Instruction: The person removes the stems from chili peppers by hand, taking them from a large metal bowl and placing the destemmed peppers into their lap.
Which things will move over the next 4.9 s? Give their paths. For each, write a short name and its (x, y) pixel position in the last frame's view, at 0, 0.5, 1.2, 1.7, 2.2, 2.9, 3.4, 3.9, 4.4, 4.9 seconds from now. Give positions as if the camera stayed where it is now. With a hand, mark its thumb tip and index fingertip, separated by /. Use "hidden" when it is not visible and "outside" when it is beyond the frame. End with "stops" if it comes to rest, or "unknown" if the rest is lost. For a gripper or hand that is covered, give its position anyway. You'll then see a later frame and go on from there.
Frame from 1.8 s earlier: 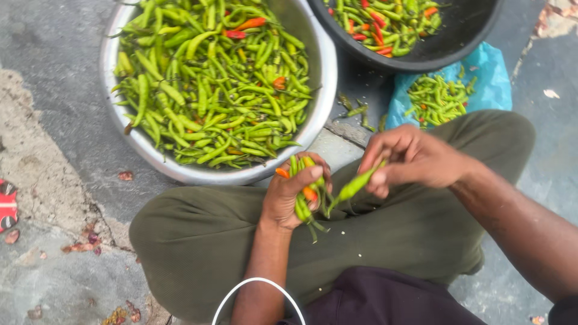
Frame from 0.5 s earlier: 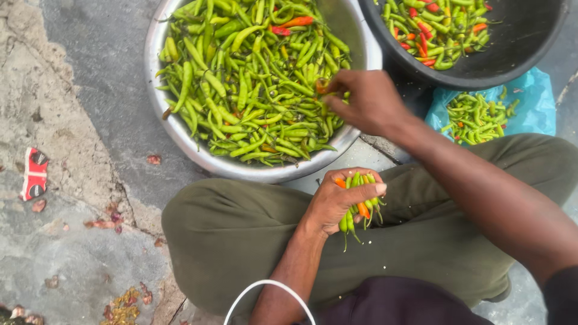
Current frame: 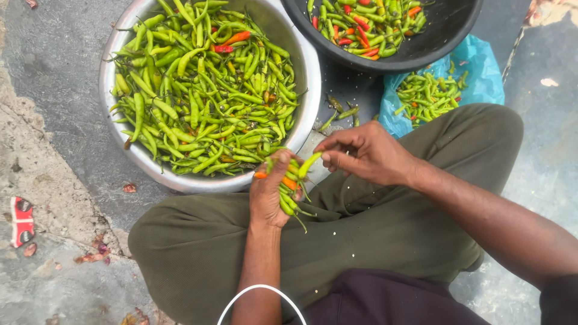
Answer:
bunch of green and orange chilies: (285, 186) (330, 203) (328, 197) (308, 190) (344, 214) (344, 210) (332, 216) (331, 219) (323, 220) (364, 262)
green chili pepper: hidden hidden hidden (355, 131) (365, 201) hidden hidden hidden hidden hidden
green chili pepper: hidden hidden hidden hidden hidden hidden hidden hidden (321, 74) (414, 262)
left hand: (284, 156)/(292, 155) (351, 201)/(350, 193) (349, 192)/(349, 184) (321, 173)/(321, 169) (370, 212)/(365, 201) (363, 205)/(366, 197) (355, 207)/(355, 202) (352, 207)/(353, 202) (343, 207)/(344, 202) (372, 240)/(375, 237)
right hand: (330, 156)/(321, 151) (424, 109)/(413, 99) (337, 115)/(340, 111) (361, 139)/(362, 128) (382, 206)/(374, 193) (403, 112)/(395, 89) (288, 82)/(287, 77) (195, 71)/(184, 61) (322, 89)/(317, 81) (432, 248)/(411, 252)

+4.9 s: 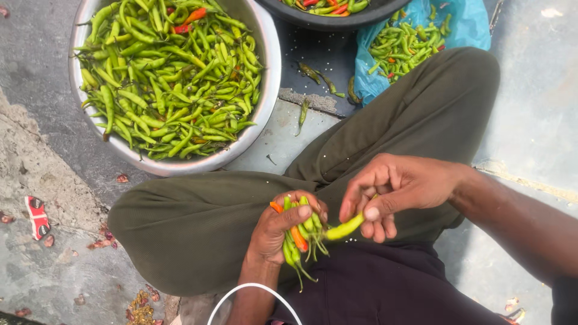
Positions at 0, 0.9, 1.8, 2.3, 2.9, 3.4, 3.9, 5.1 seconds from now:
bunch of green and orange chilies: (300, 230) (365, 262) (246, 220) (327, 247) (296, 230) (221, 217) (226, 217) (259, 189)
green chili pepper: hidden hidden (295, 185) (347, 239) hidden hidden hidden hidden
left hand: (307, 209)/(314, 206) (370, 279)/(379, 267) (263, 209)/(271, 200) (350, 251)/(346, 232) (318, 222)/(319, 211) (236, 208)/(240, 198) (240, 211)/(250, 199) (269, 178)/(280, 165)
right hand: (362, 214)/(344, 219) (392, 52)/(400, 22) (303, 185)/(287, 175) (359, 245)/(366, 232) (393, 59)/(408, 50) (180, 70)/(184, 69) (277, 221)/(270, 223) (245, 81)/(243, 67)

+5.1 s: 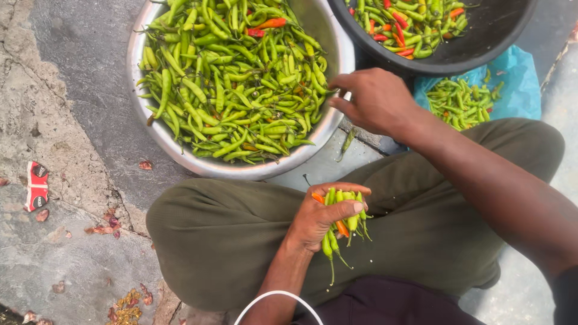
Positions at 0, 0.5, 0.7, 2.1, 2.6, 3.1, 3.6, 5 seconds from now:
bunch of green and orange chilies: (340, 217) (335, 211) (336, 214) (343, 205) (348, 202) (360, 250) (381, 262) (332, 203)
green chili pepper: hidden (282, 66) (302, 79) hidden hidden hidden hidden hidden
green chili pepper: hidden hidden hidden hidden (290, 48) (401, 252) (405, 250) hidden
left hand: (359, 208)/(365, 195) (355, 199)/(358, 200) (355, 200)/(360, 200) (361, 194)/(361, 188) (365, 194)/(369, 185) (384, 252)/(388, 241) (411, 272)/(409, 264) (348, 190)/(352, 186)
right hand: (337, 104)/(336, 89) (296, 66)/(300, 57) (316, 84)/(317, 77) (356, 103)/(358, 94) (288, 52)/(291, 47) (419, 247)/(408, 239) (410, 245)/(425, 236) (380, 161)/(367, 156)

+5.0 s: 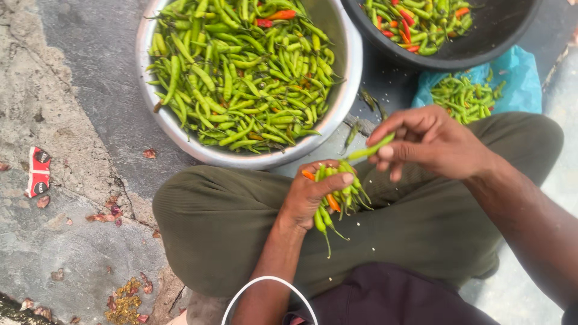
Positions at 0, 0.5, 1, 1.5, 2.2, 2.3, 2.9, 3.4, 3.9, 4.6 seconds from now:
bunch of green and orange chilies: (333, 191) (352, 240) (356, 241) (465, 27) hidden hidden hidden hidden hidden hidden
green chili pepper: (371, 149) (376, 231) hidden hidden hidden hidden hidden hidden hidden hidden
green chili pepper: hidden hidden hidden hidden hidden hidden (331, 85) (376, 198) hidden hidden
left hand: (349, 178)/(352, 175) (372, 244)/(371, 231) (375, 236)/(372, 224) outside (282, 123)/(278, 114) (286, 119)/(280, 107) (295, 114)/(292, 105) (377, 180)/(380, 196) (398, 209)/(391, 218) (337, 154)/(339, 151)
right hand: (382, 149)/(369, 144) (383, 223)/(380, 217) (437, 129)/(448, 131) (460, 127)/(461, 115) (333, 109)/(333, 98) (302, 85)/(308, 76) (327, 81)/(330, 74) (394, 191)/(383, 186) (420, 140)/(424, 133) (291, 55)/(310, 53)

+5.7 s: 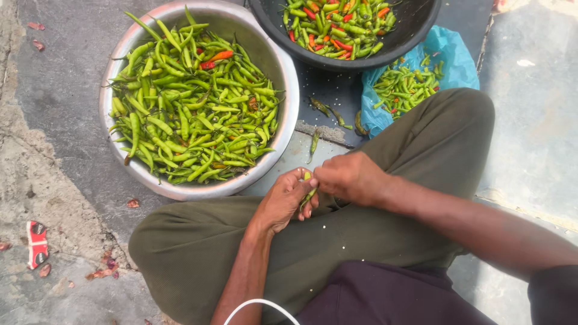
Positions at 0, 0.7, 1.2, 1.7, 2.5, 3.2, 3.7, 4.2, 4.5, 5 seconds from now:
bunch of green chilies: (307, 187) (282, 171) (274, 162) (306, 213) (319, 197) (325, 203) (348, 196) (282, 189) (287, 177) (274, 174)
green chili pepper: hidden hidden (263, 75) (331, 196) (326, 200) hidden hidden hidden hidden hidden
left hand: (315, 178)/(318, 182) (287, 162)/(291, 155) (276, 152)/(282, 146) (321, 196)/(332, 207) (329, 189)/(331, 196) (342, 201)/(347, 202) (362, 188)/(361, 190) (293, 174)/(295, 171) (293, 166)/(298, 163) (274, 153)/(287, 156)
right hand: (322, 178)/(327, 172) (261, 97)/(268, 88) (287, 78)/(286, 74) (336, 197)/(335, 191) (334, 191)/(342, 184) (347, 217)/(345, 208) (366, 144)/(379, 146) (314, 106)/(316, 92) (218, 94)/(222, 84) (298, 157)/(292, 150)

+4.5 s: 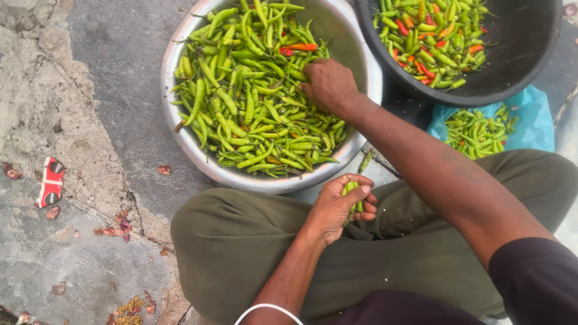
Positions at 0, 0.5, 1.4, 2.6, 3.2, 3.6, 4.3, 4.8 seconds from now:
bunch of green chilies: (352, 196) (350, 193) (368, 216) (345, 197) (356, 212) (373, 223) (353, 200) (347, 192)
green chili pepper: hidden (374, 181) (386, 216) hidden hidden hidden hidden hidden
green chili pepper: hidden hidden hidden hidden (380, 215) (377, 232) hidden hidden
left hand: (365, 188)/(367, 185) (359, 172)/(367, 178) (387, 198)/(386, 203) (340, 170)/(358, 182) (374, 189)/(375, 203) (401, 223)/(390, 226) (370, 189)/(371, 185) (362, 182)/(363, 179)
right hand: (299, 87)/(306, 77) (393, 187)/(383, 175) (404, 210)/(393, 205) (265, 100)/(275, 97) (401, 215)/(392, 209) (397, 228)/(392, 213) (378, 126)/(376, 112) (344, 105)/(345, 94)

